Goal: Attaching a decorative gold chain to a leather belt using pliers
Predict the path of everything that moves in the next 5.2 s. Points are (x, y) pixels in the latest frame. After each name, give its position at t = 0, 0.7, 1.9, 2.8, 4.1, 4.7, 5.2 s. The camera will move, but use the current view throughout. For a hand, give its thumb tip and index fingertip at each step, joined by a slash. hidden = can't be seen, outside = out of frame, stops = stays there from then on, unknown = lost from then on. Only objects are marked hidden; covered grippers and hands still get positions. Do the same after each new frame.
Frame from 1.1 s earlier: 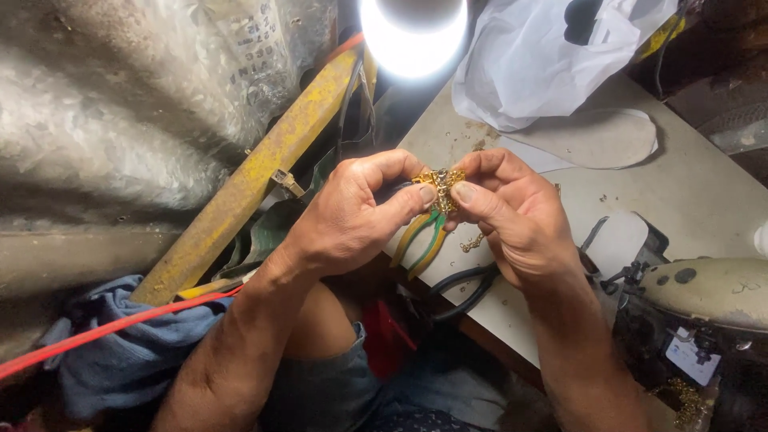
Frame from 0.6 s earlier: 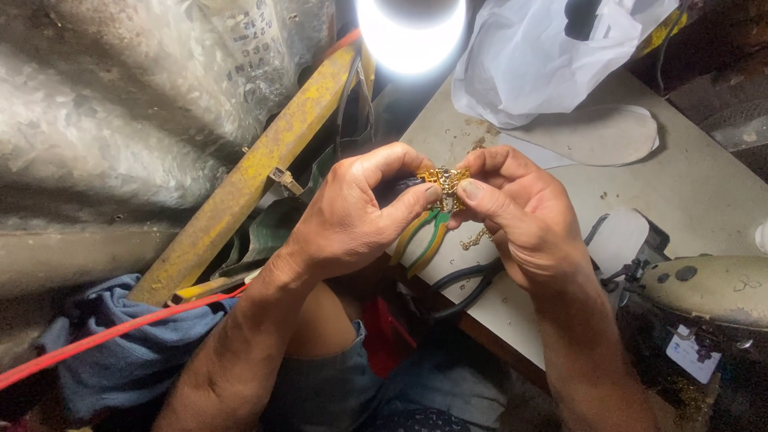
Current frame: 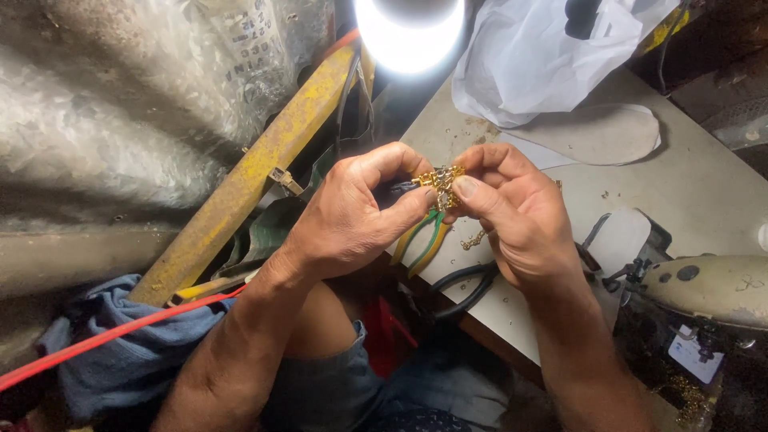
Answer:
gold chain ornament: (442, 185) (446, 196) (451, 204) (445, 195) stops
left hand: (431, 192)/(430, 192) (433, 192)/(431, 193) (437, 198)/(439, 206) (432, 186)/(430, 178) (438, 188)/(438, 186) (442, 199)/(431, 159) (433, 195)/(436, 147)
right hand: (459, 185)/(459, 167) (462, 191)/(446, 192) (465, 202)/(458, 198) (462, 197)/(463, 161) (464, 198)/(473, 167) (461, 197)/(485, 164) (464, 203)/(491, 170)

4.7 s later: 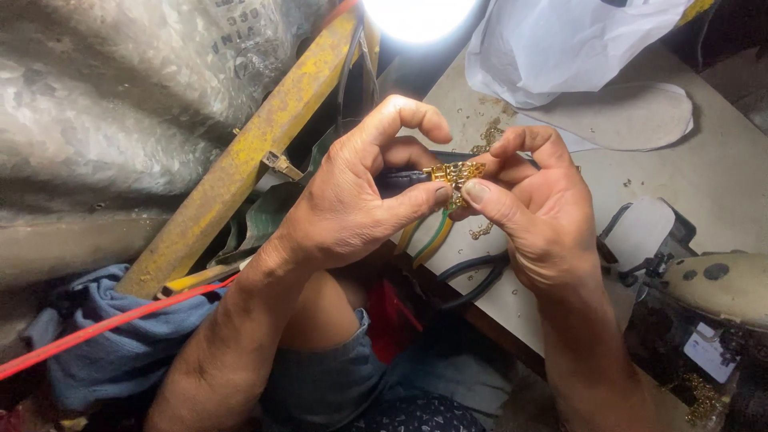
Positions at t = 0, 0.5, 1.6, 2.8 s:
gold chain ornament: (457, 179) (455, 181) (459, 186) (462, 196)
left hand: (450, 191)/(439, 145) (440, 186)/(445, 132) (443, 187)/(450, 151) (443, 197)/(443, 171)
right hand: (471, 187)/(499, 150) (474, 193)/(505, 158) (476, 190)/(474, 188) (481, 208)/(490, 171)

